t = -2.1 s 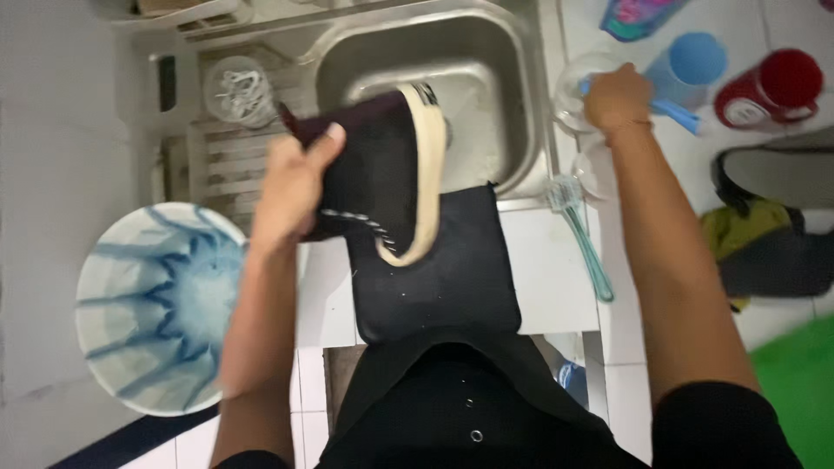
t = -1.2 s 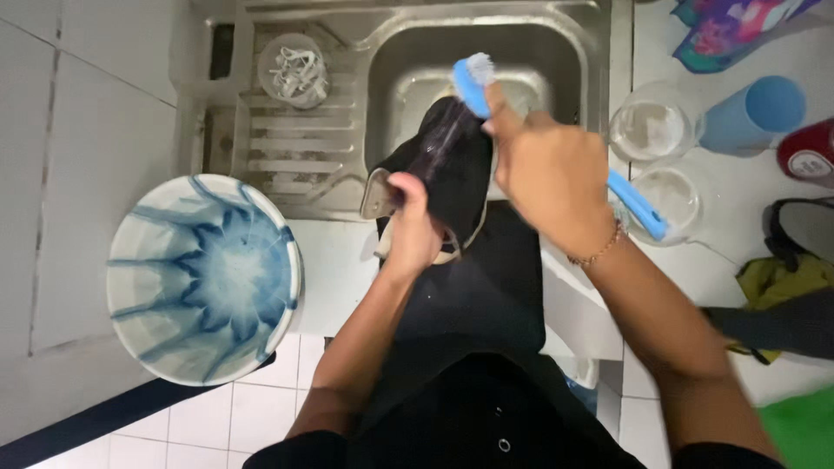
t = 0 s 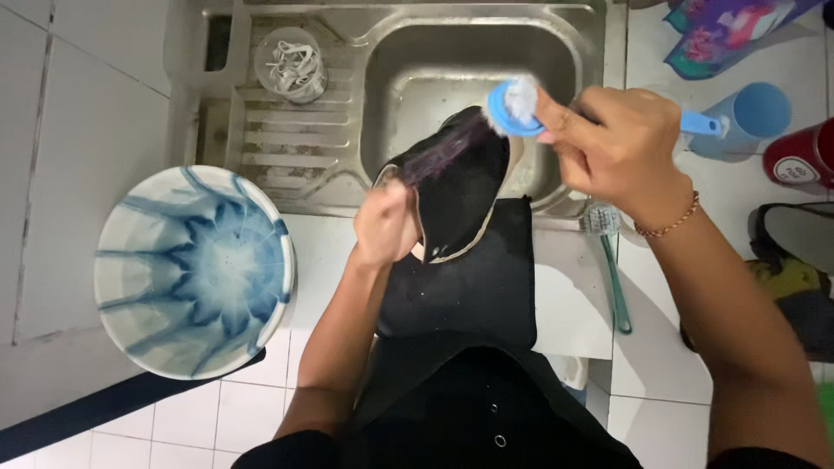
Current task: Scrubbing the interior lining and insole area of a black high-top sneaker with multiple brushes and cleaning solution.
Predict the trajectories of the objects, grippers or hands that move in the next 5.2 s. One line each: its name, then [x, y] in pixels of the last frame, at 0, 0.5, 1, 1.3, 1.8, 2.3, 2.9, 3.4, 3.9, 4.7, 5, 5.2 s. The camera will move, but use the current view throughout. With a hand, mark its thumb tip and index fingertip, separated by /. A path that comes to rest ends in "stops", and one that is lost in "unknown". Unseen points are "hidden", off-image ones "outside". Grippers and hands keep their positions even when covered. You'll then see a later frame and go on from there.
black high-top sneaker: [453, 176] [437, 175] [404, 143] [412, 135] [398, 139] [398, 143] [395, 157] [382, 137] [373, 132] [382, 151] [394, 137] [390, 140]
blue scrub brush: [602, 117] [523, 151] [454, 235] [446, 219] [507, 235] [691, 160] [455, 135] [438, 224] [451, 202] [481, 209] [443, 204] [455, 157]
left hand: [403, 196]/[407, 227] [375, 162]/[415, 138] [313, 140]/[368, 112] [290, 149]/[383, 121] [375, 147]/[363, 124] [328, 132]/[372, 109] [326, 138]/[392, 117] [286, 127]/[346, 93] [281, 143]/[355, 98] [288, 134]/[355, 118] [295, 136]/[352, 109] [302, 138]/[338, 118]
right hand: [558, 112]/[522, 103] [467, 178]/[440, 152] [417, 237]/[395, 207] [406, 219]/[389, 178] [472, 226]/[465, 218] [653, 147]/[634, 138] [403, 112]/[398, 73] [395, 225]/[381, 190] [417, 198]/[407, 161] [442, 205]/[438, 173] [400, 202]/[398, 159] [404, 154]/[394, 112]

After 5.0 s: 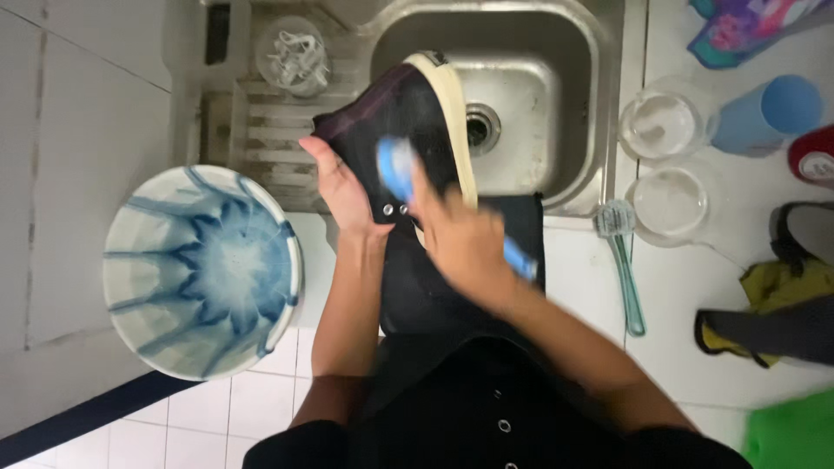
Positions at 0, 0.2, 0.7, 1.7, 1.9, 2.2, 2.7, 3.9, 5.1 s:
black high-top sneaker: [404, 141] [399, 142] [399, 137] [422, 134] [412, 141] [431, 145] [433, 150] [416, 139] [439, 154]
blue scrub brush: [456, 214] [469, 165] [455, 159] [442, 187] [501, 236] [735, 161] [636, 146] [494, 217] [539, 109]
left hand: [301, 142]/[360, 111] [308, 142]/[346, 120] [342, 120]/[394, 111] [346, 131]/[403, 117] [342, 114]/[394, 98] [329, 131]/[409, 91] [379, 133]/[404, 102] [353, 131]/[394, 109] [382, 140]/[432, 129]
right hand: [411, 211]/[409, 168] [415, 161]/[405, 119] [407, 151]/[410, 98] [401, 202]/[388, 174] [460, 238]/[457, 231] [696, 130]/[675, 137] [618, 167]/[597, 152] [455, 213]/[449, 181] [474, 80]/[478, 52]

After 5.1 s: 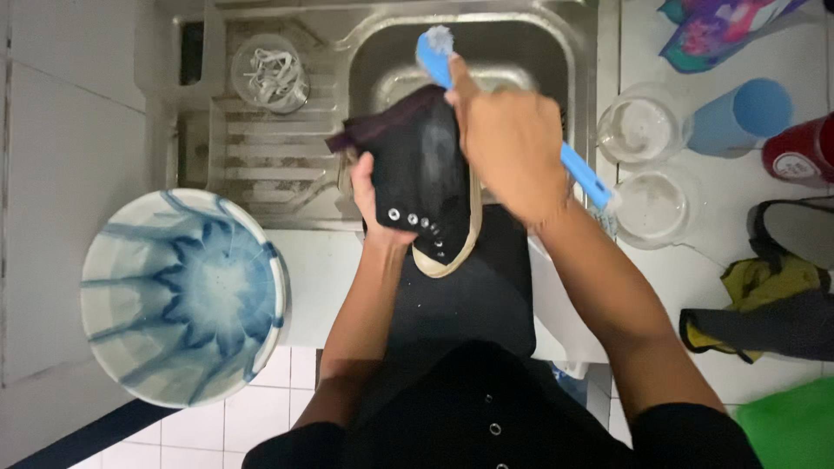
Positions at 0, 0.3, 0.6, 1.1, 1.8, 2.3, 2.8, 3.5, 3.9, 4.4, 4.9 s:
black high-top sneaker: [420, 169] [399, 159] [390, 157] [399, 154] [384, 158] [453, 195] [444, 180] [446, 182] [450, 182] [456, 187] [447, 180]
blue scrub brush: [515, 125] [494, 245] [476, 188] [442, 173] [574, 205] [695, 161] [506, 226] [480, 214] [482, 217] [509, 220] [495, 228]
left hand: [362, 157]/[412, 144] [333, 149]/[386, 132] [327, 146]/[380, 128] [330, 145]/[391, 115] [289, 130]/[356, 100] [472, 187]/[474, 175] [434, 151]/[469, 157] [408, 156]/[442, 153] [415, 159]/[461, 157] [458, 179]/[464, 170] [439, 168]/[450, 161]
right hand: [449, 99]/[452, 70] [462, 240]/[460, 212] [437, 175]/[435, 139] [388, 168]/[383, 114] [575, 220]/[575, 175] [673, 154]/[666, 153] [496, 218]/[487, 218] [450, 209]/[444, 173] [453, 203]/[449, 169] [494, 205]/[499, 179] [478, 222]/[486, 195]

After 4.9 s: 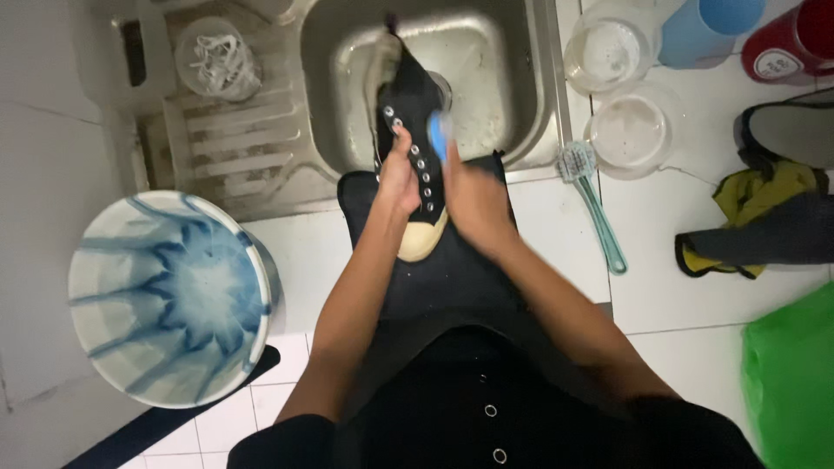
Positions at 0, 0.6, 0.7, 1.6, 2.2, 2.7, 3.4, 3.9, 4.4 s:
blue scrub brush: [467, 180] [475, 214] [467, 171] [476, 184] [480, 258] [468, 241] [654, 74] [496, 239] [472, 247]
left hand: [403, 129]/[416, 121] [396, 133]/[423, 144] [401, 132]/[429, 144] [394, 135]/[430, 132] [389, 139]/[425, 142] [388, 132]/[427, 128] [440, 171]/[417, 158] [428, 163]/[432, 156] [415, 179]/[425, 171]
right hand: [448, 176]/[453, 148] [453, 209]/[456, 179] [443, 158]/[449, 133] [452, 174]/[458, 145] [449, 251]/[452, 223] [446, 231]/[450, 205] [636, 55]/[628, 58] [484, 230]/[478, 217] [454, 239]/[457, 212]

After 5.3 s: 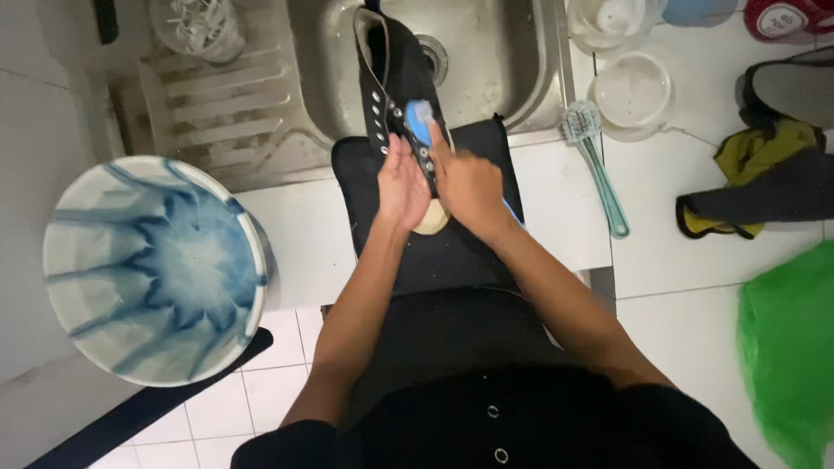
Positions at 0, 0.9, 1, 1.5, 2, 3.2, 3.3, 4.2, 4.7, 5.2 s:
black high-top sneaker: [401, 115] [407, 111] [406, 111] [402, 117] [398, 113] [349, 111] [340, 102] [397, 74] [384, 13] [400, 16]
blue scrub brush: [464, 169] [469, 126] [467, 128] [459, 152] [467, 112] [446, 214] [473, 214] [625, 14] [459, 95] [498, 41]
left hand: [392, 137]/[419, 124] [398, 141]/[423, 126] [395, 136]/[418, 120] [395, 139]/[417, 121] [405, 174]/[409, 143] [190, 149]/[307, 54] [180, 163]/[266, 84] [392, 103]/[404, 95] [293, 20]/outside [319, 16]/outside
right hand: [434, 165]/[431, 129] [443, 110]/[445, 77] [444, 113]/[445, 83] [427, 150]/[420, 116] [414, 141]/[466, 72] [401, 210]/[389, 165] [411, 224]/[408, 170] [610, 20]/[598, 14] [413, 110]/[392, 68] [431, 45]/outside

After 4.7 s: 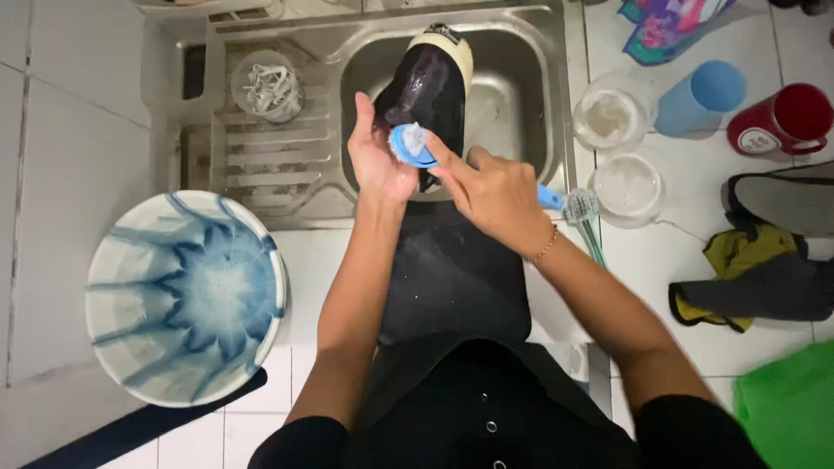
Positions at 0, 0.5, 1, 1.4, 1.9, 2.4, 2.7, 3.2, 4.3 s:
black high-top sneaker: [425, 104] [437, 109] [431, 104] [454, 105] [428, 179] [409, 207] [407, 215] [399, 215] [420, 205]
blue scrub brush: [477, 173] [512, 137] [484, 192] [492, 153] [615, 158] [477, 286] [483, 302] [459, 254] [495, 178]
left hand: [354, 101]/[406, 91] [376, 102]/[428, 89] [354, 97]/[417, 82] [380, 91]/[435, 92] [422, 230]/[383, 217] [415, 293]/[428, 223] [398, 289]/[407, 230] [429, 292]/[421, 246] [472, 266]/[469, 248]
right hand: [439, 179]/[427, 146] [459, 133]/[458, 92] [446, 190]/[443, 148] [448, 145]/[450, 102] [596, 169]/[592, 193] [453, 287]/[442, 265] [455, 303]/[444, 279] [441, 254]/[434, 224] [474, 184]/[487, 158]

